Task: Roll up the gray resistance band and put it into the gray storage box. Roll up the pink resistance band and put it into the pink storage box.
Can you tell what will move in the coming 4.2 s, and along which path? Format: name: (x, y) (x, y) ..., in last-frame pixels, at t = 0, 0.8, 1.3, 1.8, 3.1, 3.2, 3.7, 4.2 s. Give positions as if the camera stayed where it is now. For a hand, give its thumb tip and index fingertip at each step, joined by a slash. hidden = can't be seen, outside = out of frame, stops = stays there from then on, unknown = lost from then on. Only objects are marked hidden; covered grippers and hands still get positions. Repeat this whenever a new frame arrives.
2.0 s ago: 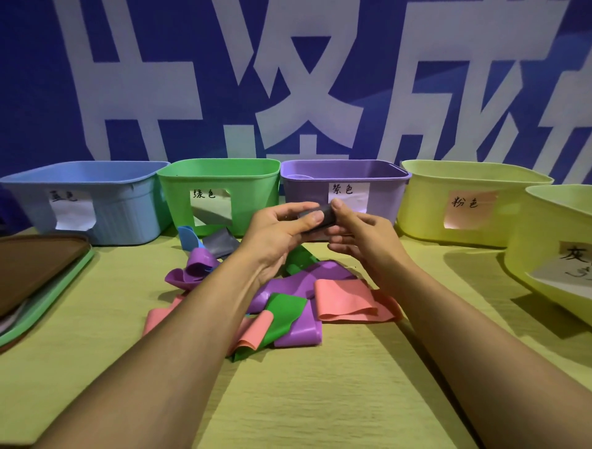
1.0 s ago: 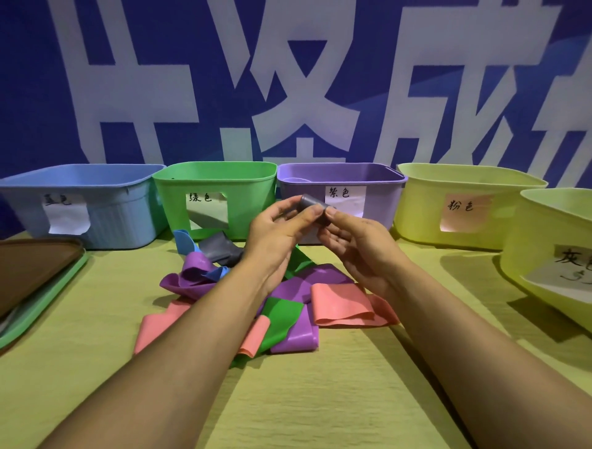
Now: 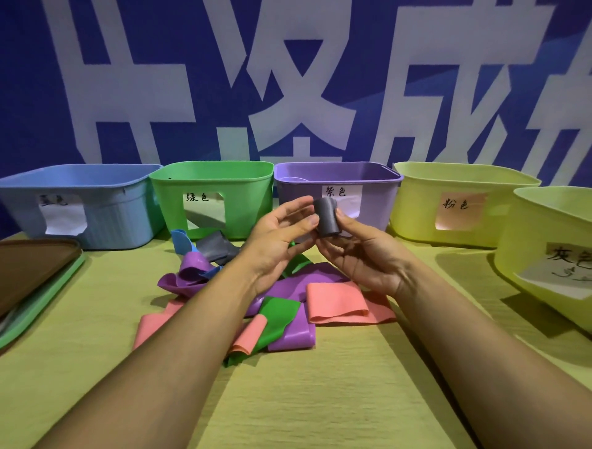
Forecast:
gray resistance band: (327, 217) (344, 192) (516, 152) hidden hidden hidden hidden hidden
pink resistance band: (342, 303) (342, 303) (342, 303) (342, 303) (334, 297) (334, 296) (325, 280) (313, 265)
left hand: (316, 220)/(315, 200) (330, 190)/(332, 183) (458, 175)/(457, 171) (474, 201)/(476, 198) (343, 296)/(340, 275) (353, 303)/(346, 276) (332, 277)/(324, 251) (308, 217)/(304, 208)
right hand: (334, 213)/(319, 217) (342, 188)/(341, 184) (514, 137)/(517, 142) (580, 246)/outside (338, 284)/(351, 288) (335, 270)/(347, 283) (344, 276)/(333, 269) (345, 277)/(353, 288)

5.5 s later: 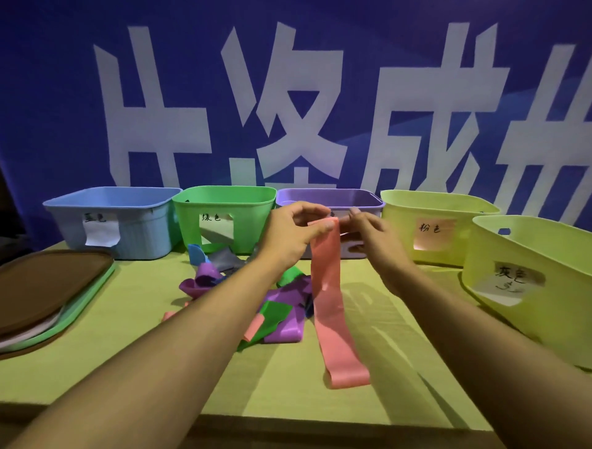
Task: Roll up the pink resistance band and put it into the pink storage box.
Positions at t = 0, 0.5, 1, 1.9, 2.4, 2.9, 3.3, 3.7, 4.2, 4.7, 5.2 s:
pink resistance band: (328, 301) (330, 311) (330, 316) (330, 317) (330, 317) (330, 315) (330, 315) (328, 313) (328, 311) (325, 308) (325, 307)
left hand: (331, 225)/(328, 214) (323, 238)/(319, 223) (309, 240)/(311, 229) (309, 248)/(314, 232) (314, 237)/(315, 239) (317, 245)/(316, 239) (316, 239)/(317, 239) (314, 240)/(315, 239) (316, 246)/(315, 241) (315, 238)/(318, 244) (318, 246)/(319, 244)
right hand: (351, 210)/(335, 224) (328, 231)/(322, 230) (326, 235)/(322, 238) (324, 238)/(320, 240) (322, 241)/(319, 236) (323, 236)/(321, 246) (322, 240)/(321, 241) (322, 240)/(321, 238) (324, 239)/(320, 245) (321, 242)/(318, 238) (328, 231)/(321, 248)

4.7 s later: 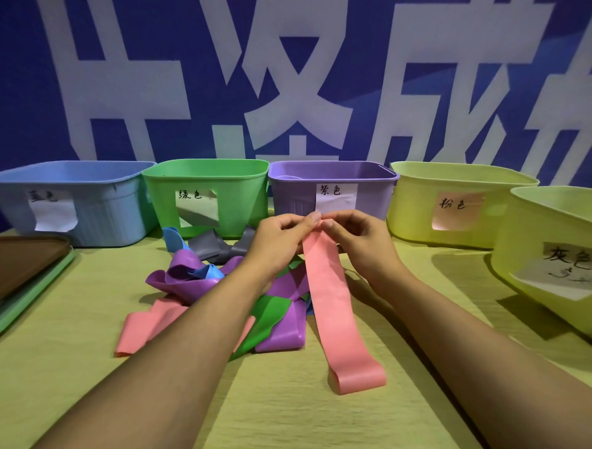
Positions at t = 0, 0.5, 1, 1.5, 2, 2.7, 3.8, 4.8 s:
pink resistance band: (332, 304) (332, 302) (330, 295) (327, 291) (329, 289) (327, 284) (329, 276) (324, 269)
left hand: (317, 218)/(320, 224) (321, 227)/(322, 225) (320, 234)/(317, 223) (317, 217)/(318, 232) (323, 230)/(323, 228) (314, 214)/(319, 232) (322, 233)/(321, 226) (321, 224)/(320, 226)
right hand: (325, 222)/(321, 217) (334, 208)/(324, 230) (325, 221)/(321, 229) (325, 222)/(321, 221) (329, 213)/(324, 234) (323, 223)/(322, 223) (325, 220)/(322, 231) (331, 210)/(322, 233)

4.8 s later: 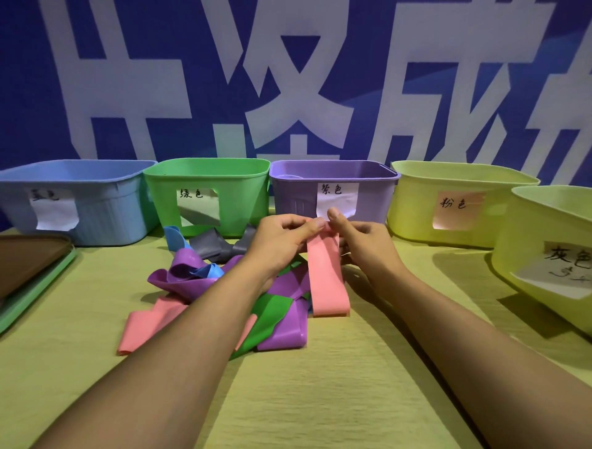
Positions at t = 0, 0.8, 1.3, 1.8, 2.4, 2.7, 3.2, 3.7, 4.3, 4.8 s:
pink resistance band: (326, 268) (324, 259) (318, 255) (325, 252) (321, 244) (318, 245) (320, 238) (324, 242) (322, 237) (320, 226)
left hand: (323, 223)/(321, 225) (316, 209)/(322, 227) (323, 211)/(323, 236) (324, 223)/(328, 228) (320, 209)/(327, 222) (315, 204)/(321, 227) (318, 213)/(323, 224) (329, 229)/(327, 223) (322, 222)/(320, 218) (316, 213)/(319, 232)
right hand: (333, 210)/(324, 233) (327, 222)/(322, 220) (324, 222)/(321, 217) (331, 208)/(327, 232) (327, 219)/(326, 218) (320, 225)/(324, 219) (334, 205)/(322, 225) (332, 206)/(329, 238) (329, 218)/(324, 231) (325, 224)/(318, 221)

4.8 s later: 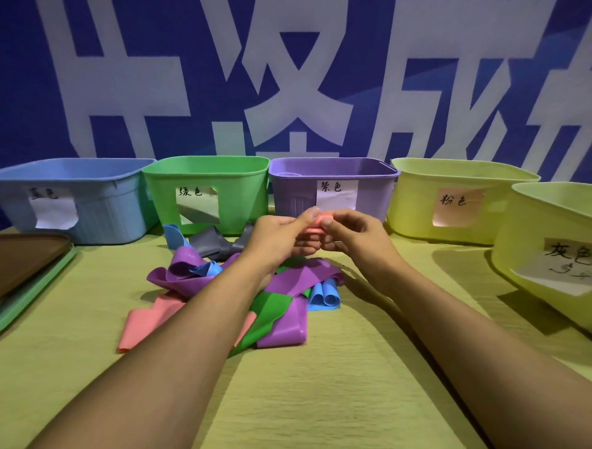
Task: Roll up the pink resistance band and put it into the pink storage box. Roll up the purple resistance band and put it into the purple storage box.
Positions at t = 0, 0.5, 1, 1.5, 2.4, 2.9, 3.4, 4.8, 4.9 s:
pink resistance band: (319, 224) (319, 228) (313, 221) (320, 218) (324, 219) (396, 148) (405, 168) hidden hidden
left hand: (316, 210)/(318, 229) (322, 226)/(323, 225) (322, 227)/(320, 220) (316, 217)/(319, 218) (316, 219)/(325, 202) (318, 211)/(323, 207) (319, 211)/(322, 211) (329, 224)/(326, 222) (335, 224)/(329, 219)
right hand: (325, 221)/(318, 219) (329, 211)/(325, 231) (327, 214)/(325, 223) (323, 221)/(323, 215) (328, 223)/(323, 218) (394, 147)/(397, 153) (408, 154)/(418, 160) (326, 226)/(334, 232) (336, 205)/(329, 223)

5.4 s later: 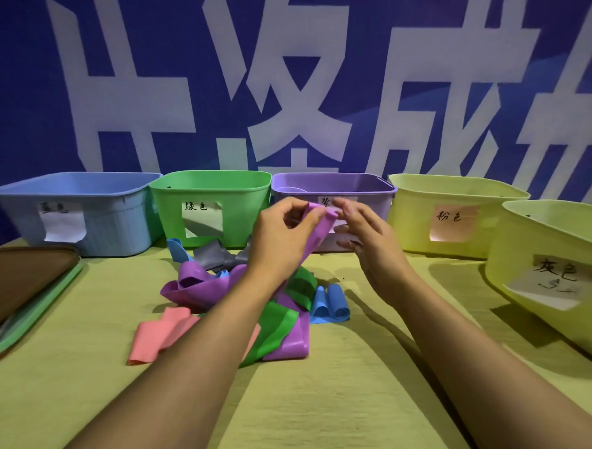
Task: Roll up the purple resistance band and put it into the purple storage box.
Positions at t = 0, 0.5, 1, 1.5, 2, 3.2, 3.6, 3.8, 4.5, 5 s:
purple resistance band: (301, 255) (306, 185) (348, 174) (324, 193) (325, 247) (340, 213) (345, 253) (349, 260) (341, 288) (343, 298)
left hand: (320, 208)/(317, 209) (341, 110)/(334, 102) (355, 62)/(354, 59) (317, 81)/(317, 74) (316, 141)/(315, 136) (321, 76)/(317, 71) (332, 124)/(327, 120) (338, 141)/(334, 138) (333, 208)/(332, 199) (332, 229)/(332, 214)
right hand: (346, 204)/(330, 202) (309, 239)/(312, 206) (318, 231)/(314, 234) (320, 273)/(314, 276) (323, 320)/(351, 346) (336, 296)/(329, 293) (326, 353)/(358, 351) (332, 363)/(369, 336) (367, 201)/(351, 210) (344, 219)/(341, 221)

